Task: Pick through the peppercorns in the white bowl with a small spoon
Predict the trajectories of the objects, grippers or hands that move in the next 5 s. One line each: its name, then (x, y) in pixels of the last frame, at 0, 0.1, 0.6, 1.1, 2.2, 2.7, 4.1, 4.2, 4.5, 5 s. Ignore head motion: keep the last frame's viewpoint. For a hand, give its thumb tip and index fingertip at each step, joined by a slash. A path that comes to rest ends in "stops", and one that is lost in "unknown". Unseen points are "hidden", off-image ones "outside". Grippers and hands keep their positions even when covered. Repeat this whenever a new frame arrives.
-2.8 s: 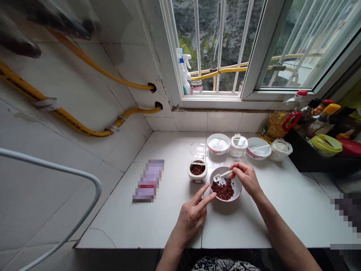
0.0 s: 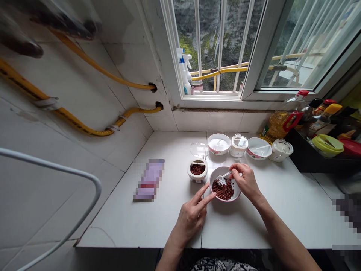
small white plastic spoon: (225, 176) (224, 176) (223, 176) (215, 166) (221, 177) (223, 177) (218, 166) (224, 172) (221, 181) (223, 177)
right hand: (233, 170)/(228, 172) (233, 170)/(229, 172) (233, 169)/(229, 172) (227, 164)/(224, 165) (231, 171)/(227, 174) (232, 171)/(228, 173) (230, 166)/(225, 166) (234, 167)/(229, 169) (228, 174)/(224, 179) (231, 170)/(229, 173)

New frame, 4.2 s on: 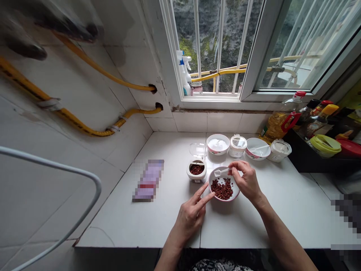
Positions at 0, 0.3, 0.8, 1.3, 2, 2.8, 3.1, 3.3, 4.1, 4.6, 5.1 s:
small white plastic spoon: (222, 172) (220, 180) (221, 177) (222, 177) (220, 176) (214, 166) (221, 179) (220, 179) (219, 180) (220, 179) (219, 176)
right hand: (232, 167)/(227, 169) (227, 174)/(222, 179) (230, 170)/(228, 173) (231, 170)/(228, 172) (228, 169)/(227, 171) (226, 167)/(220, 167) (227, 173)/(224, 177) (227, 173)/(224, 176) (228, 173)/(225, 176) (229, 171)/(227, 174) (227, 167)/(227, 170)

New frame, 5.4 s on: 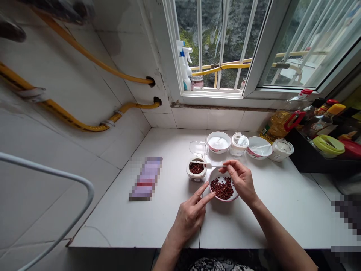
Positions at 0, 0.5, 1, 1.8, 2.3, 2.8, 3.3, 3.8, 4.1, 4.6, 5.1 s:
small white plastic spoon: (214, 166) (216, 164) (219, 182) (220, 176) (212, 165) (221, 167) (220, 179) (219, 181) (220, 179) stops
right hand: (226, 165)/(223, 165) (229, 166)/(224, 166) (227, 175)/(223, 180) (229, 168)/(228, 171) (225, 164)/(221, 164) (234, 165)/(229, 165) (229, 172)/(225, 176) (228, 174)/(223, 179) (229, 171)/(227, 175) stops

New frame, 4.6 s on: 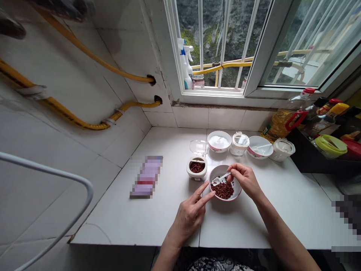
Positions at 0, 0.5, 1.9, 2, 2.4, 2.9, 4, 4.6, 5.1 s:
right hand: (229, 170)/(227, 172) (228, 169)/(228, 172) (232, 169)/(227, 171) (229, 172)/(224, 176) (230, 170)/(227, 174) (231, 168)/(229, 170) (228, 175)/(224, 181) stops

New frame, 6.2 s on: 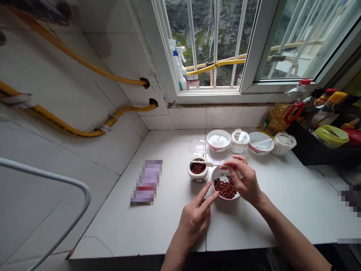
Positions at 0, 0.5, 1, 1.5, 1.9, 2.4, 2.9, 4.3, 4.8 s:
small white plastic spoon: (215, 165) (230, 181) (225, 182) (226, 176) (225, 173) (207, 165) (223, 173) (223, 181) (223, 184)
right hand: (229, 167)/(222, 167) (235, 174)/(231, 179) (231, 175)/(227, 181) (235, 168)/(232, 171) (233, 163)/(232, 166) (219, 167)/(213, 167) (232, 168)/(227, 171) (230, 172)/(229, 179) (229, 175)/(228, 182)

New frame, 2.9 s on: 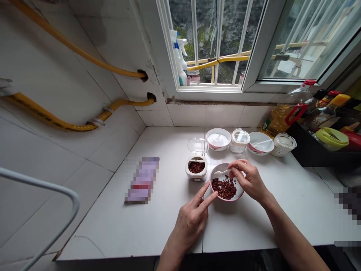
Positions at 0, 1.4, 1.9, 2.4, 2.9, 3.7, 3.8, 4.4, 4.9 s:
small white plastic spoon: (223, 173) (222, 181) (222, 184) (226, 177) (219, 162) (234, 170) (233, 175) (227, 174) (225, 178)
right hand: (232, 168)/(227, 171) (230, 172)/(228, 179) (229, 175)/(227, 182) (233, 169)/(231, 172) (230, 159)/(226, 160) (240, 166)/(237, 171) (241, 170)/(238, 177) (237, 171)/(233, 175) (234, 170)/(233, 175)

